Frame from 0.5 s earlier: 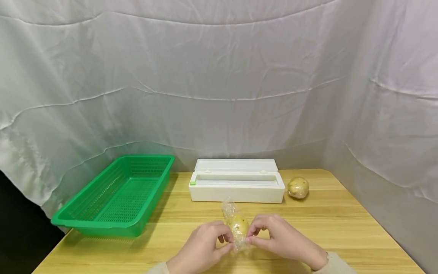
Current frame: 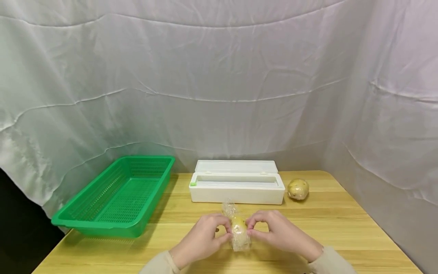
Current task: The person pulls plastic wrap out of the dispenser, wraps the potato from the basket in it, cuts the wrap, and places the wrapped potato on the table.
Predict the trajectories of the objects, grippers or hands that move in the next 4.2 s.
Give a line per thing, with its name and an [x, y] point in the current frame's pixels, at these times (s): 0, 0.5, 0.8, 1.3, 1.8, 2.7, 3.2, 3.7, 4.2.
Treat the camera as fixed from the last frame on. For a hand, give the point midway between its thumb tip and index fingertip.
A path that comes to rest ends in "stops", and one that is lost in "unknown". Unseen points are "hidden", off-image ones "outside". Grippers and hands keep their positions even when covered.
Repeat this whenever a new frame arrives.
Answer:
left hand: [233, 236] [232, 228] [232, 226] [233, 224] [233, 222] [232, 219] [238, 228] stops
right hand: [249, 233] [246, 225] [245, 223] [245, 222] [242, 225] [244, 228] [243, 227] stops

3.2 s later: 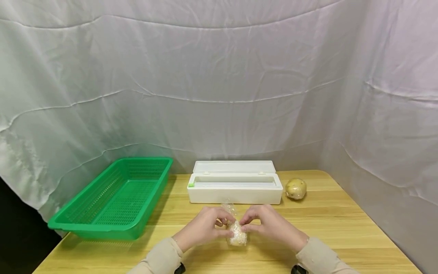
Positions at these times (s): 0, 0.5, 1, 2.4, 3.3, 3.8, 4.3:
clear plastic wrap sheet: [237, 230] [237, 230] [237, 230] [254, 243] [241, 245] stops
left hand: [236, 229] [236, 229] [235, 227] [233, 227] [235, 230] [230, 232] [236, 267]
right hand: [241, 227] [242, 227] [240, 225] [250, 231] [247, 230] [248, 233] [255, 270]

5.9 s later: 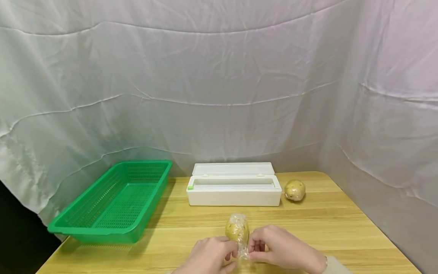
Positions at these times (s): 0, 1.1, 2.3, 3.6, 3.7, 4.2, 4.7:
clear plastic wrap sheet: [239, 239] [239, 233] [237, 231] [237, 228] [237, 227] [240, 236] [240, 236]
left hand: [237, 263] [234, 238] [234, 226] [234, 229] [234, 226] [233, 221] [235, 222]
right hand: [250, 257] [247, 238] [242, 226] [242, 227] [243, 224] [245, 223] [245, 219]

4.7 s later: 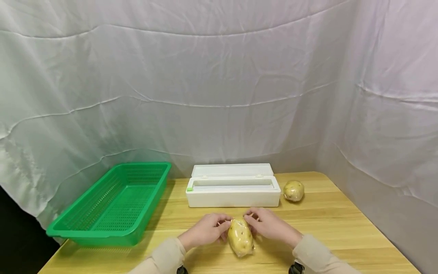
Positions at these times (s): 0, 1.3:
left hand: [234, 223] [240, 233]
right hand: [245, 220] [244, 231]

